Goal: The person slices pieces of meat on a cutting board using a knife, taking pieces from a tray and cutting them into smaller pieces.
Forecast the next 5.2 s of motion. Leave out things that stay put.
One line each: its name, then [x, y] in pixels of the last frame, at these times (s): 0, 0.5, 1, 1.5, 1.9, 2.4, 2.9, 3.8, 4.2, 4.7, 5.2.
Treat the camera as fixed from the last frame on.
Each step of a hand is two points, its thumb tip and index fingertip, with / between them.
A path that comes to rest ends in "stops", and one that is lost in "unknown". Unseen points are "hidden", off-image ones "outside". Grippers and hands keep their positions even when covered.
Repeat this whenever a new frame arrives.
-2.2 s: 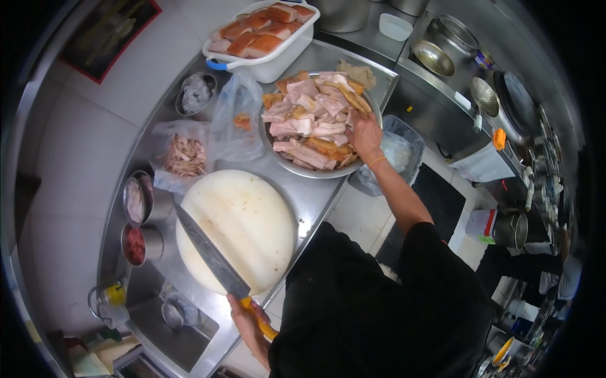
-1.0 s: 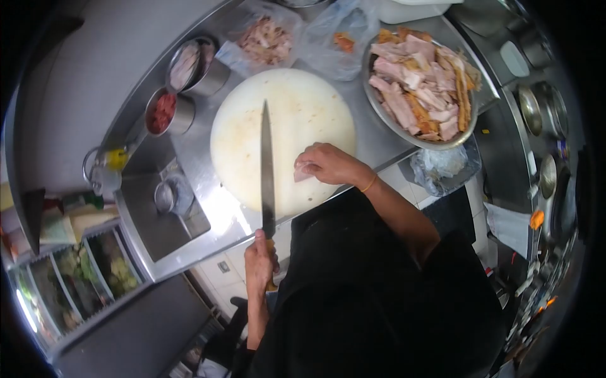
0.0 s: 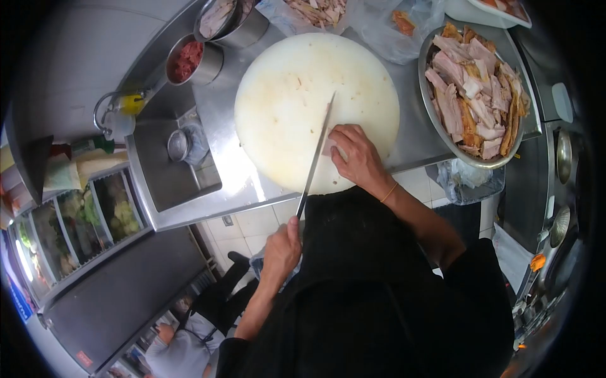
long knife with yellow handle: [311, 178] [314, 178] [313, 192] [291, 180] [285, 201] [306, 196] [284, 79] [286, 140] [274, 153] [282, 157] [288, 158]
small pink pork piece: [329, 145] [331, 146] [332, 143] [321, 116] [328, 141] [322, 132] outside hidden hidden hidden hidden
left hand: [291, 216]/[293, 235] [298, 221]/[299, 237] [298, 234]/[296, 251] [273, 222]/[282, 248] [268, 222]/[280, 250] [284, 216]/[296, 238] [265, 92]/[285, 132] [268, 166]/[289, 195] [260, 181]/[282, 206] [267, 185]/[286, 209] [275, 188]/[293, 214]
right hand: [336, 146]/[334, 137] [336, 150]/[333, 138] [336, 150]/[334, 138] [339, 116]/[331, 100] [343, 147]/[327, 129] [330, 134]/[323, 124] outside [445, 116]/[451, 107] [469, 137]/[477, 131] [490, 119]/[494, 106] [474, 66]/[480, 63]

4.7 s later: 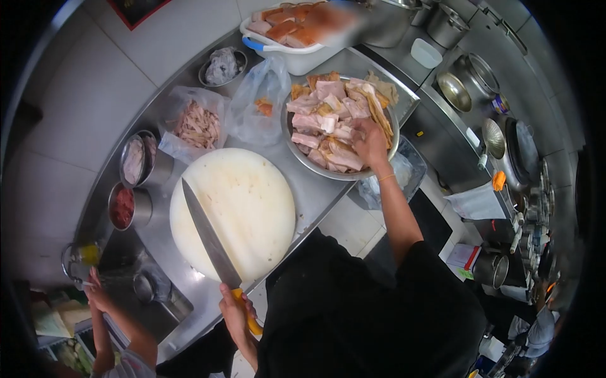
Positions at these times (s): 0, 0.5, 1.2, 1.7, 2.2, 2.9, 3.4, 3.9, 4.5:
long knife with yellow handle: [220, 259] [224, 258] [224, 254] [246, 272] [255, 285] [251, 258] [257, 270] [248, 281] [251, 293]
small pale pork scrap: hidden hidden [254, 174] [254, 231] [253, 232] [254, 231] [253, 228] [244, 220] [240, 217]
left hand: [218, 284]/[244, 297] [224, 283]/[250, 297] [226, 284]/[250, 301] [245, 307]/[259, 322] [256, 320]/[261, 332] [247, 296]/[254, 311] [256, 306]/[264, 321] [248, 316]/[252, 333] [252, 315]/[251, 331]
right hand: [356, 133]/[353, 121] [327, 103]/[332, 96] [255, 175]/[253, 167] [261, 227]/[251, 221] [262, 227]/[252, 227] [263, 227]/[256, 227] [264, 226]/[257, 226] [263, 211]/[252, 207] [254, 214]/[247, 221]

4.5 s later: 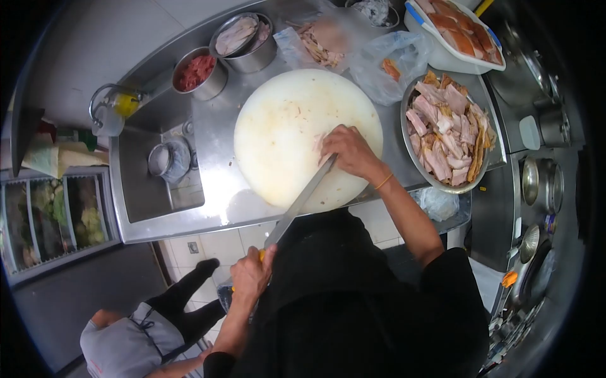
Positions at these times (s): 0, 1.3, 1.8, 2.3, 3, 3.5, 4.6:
long knife with yellow handle: [284, 224] [300, 152] [276, 169] [289, 166] [273, 175] [266, 187] hidden
small pale pork scrap: [324, 146] [330, 47] hidden hidden hidden hidden hidden
square pork slab: hidden hidden hidden hidden [372, 128] [338, 153] [344, 163]
left hand: [272, 247]/[258, 261] [277, 170]/[287, 206] [255, 196]/[277, 223] [266, 192]/[285, 219] [255, 204]/[274, 234] [250, 212]/[268, 242] unknown
right hand: [338, 153]/[327, 154] [323, 50]/[325, 41] [437, 80]/[436, 68] [458, 105]/[460, 97] [389, 138]/[390, 136] [340, 151]/[342, 135] [411, 124]/[418, 110]

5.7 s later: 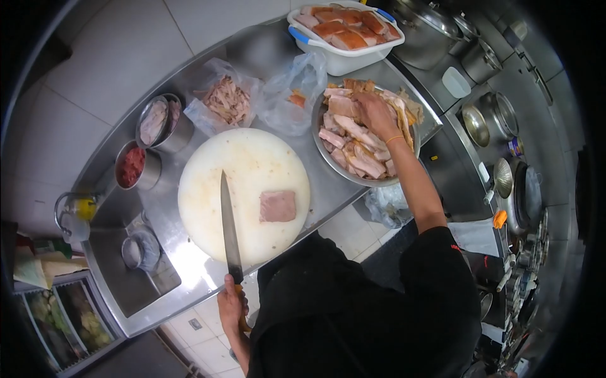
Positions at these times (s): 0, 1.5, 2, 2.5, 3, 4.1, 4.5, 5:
long knife with yellow handle: [232, 250] [227, 259] [199, 286] [196, 285] [197, 288] [212, 295] [204, 292] [207, 292]
long golden-skinned pork strip: hidden [316, 134] [203, 210] [212, 208] [239, 207] [213, 227] stops
left hand: [225, 274]/[242, 296] [222, 282]/[244, 301] [202, 309]/[229, 320] [199, 307]/[224, 318] [197, 307]/[220, 321] [207, 314]/[229, 332] [197, 303]/[214, 326] [200, 302]/[215, 325]
right hand: [360, 107]/[355, 100] [314, 125]/[304, 120] [218, 206]/[204, 205] [231, 226]/[224, 201] [230, 183]/[221, 170] [207, 224]/[201, 218] stops

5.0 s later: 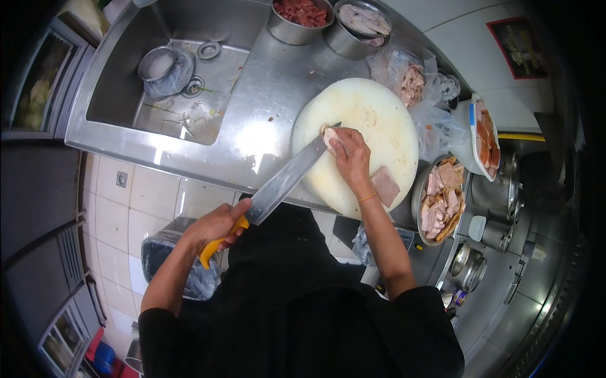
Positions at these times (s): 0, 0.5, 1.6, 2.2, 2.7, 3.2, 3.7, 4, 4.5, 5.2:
long knife with yellow handle: [272, 192] [295, 180] [305, 190] [314, 201] [299, 189] [301, 205] [304, 211] [316, 211] [317, 217] [301, 206]
long golden-skinned pork strip: [335, 146] [339, 151] [342, 158] [336, 163] [328, 148] [324, 154] [325, 154] [324, 154] [377, 147] [390, 164]
left hand: [252, 194]/[237, 232] [282, 177]/[266, 208] [294, 185]/[276, 216] [301, 198]/[283, 227] [286, 185]/[265, 215] [286, 204]/[265, 236] [292, 207]/[271, 237] [302, 208]/[281, 237] [301, 222]/[277, 254] [291, 243]/[266, 259]
right hand: [335, 141]/[335, 129] [338, 144]/[340, 130] [351, 171]/[353, 158] [352, 174]/[350, 163] [342, 169]/[342, 157] [350, 180]/[348, 171] [351, 178]/[351, 170] [341, 176]/[343, 168] [395, 151]/[391, 142] [344, 186]/[345, 181]

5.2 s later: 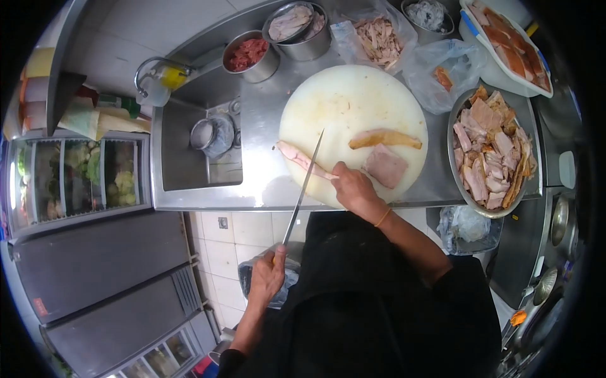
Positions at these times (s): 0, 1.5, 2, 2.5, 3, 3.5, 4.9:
long knife with yellow handle: [295, 213] [291, 199] [267, 210] [264, 201] [280, 198] [301, 203] [290, 207]
long golden-skinned pork strip: [384, 138] [384, 138] [384, 138] [384, 138] [384, 138] [378, 136] [378, 150]
skinless pink pork strip: [305, 161] [311, 162] [300, 157] [334, 123] hidden hidden hidden
left hand: [280, 245]/[278, 261] [277, 245]/[288, 266] [262, 247]/[281, 267] [257, 235]/[279, 255] [272, 228]/[285, 251] [294, 238]/[306, 260] [279, 238]/[287, 254]
right hand: [336, 182]/[337, 177] [334, 171]/[337, 166] [312, 168]/[307, 157] [323, 123]/[334, 110] [446, 62]/[452, 49] [387, 148]/[377, 128] [361, 153]/[352, 148]

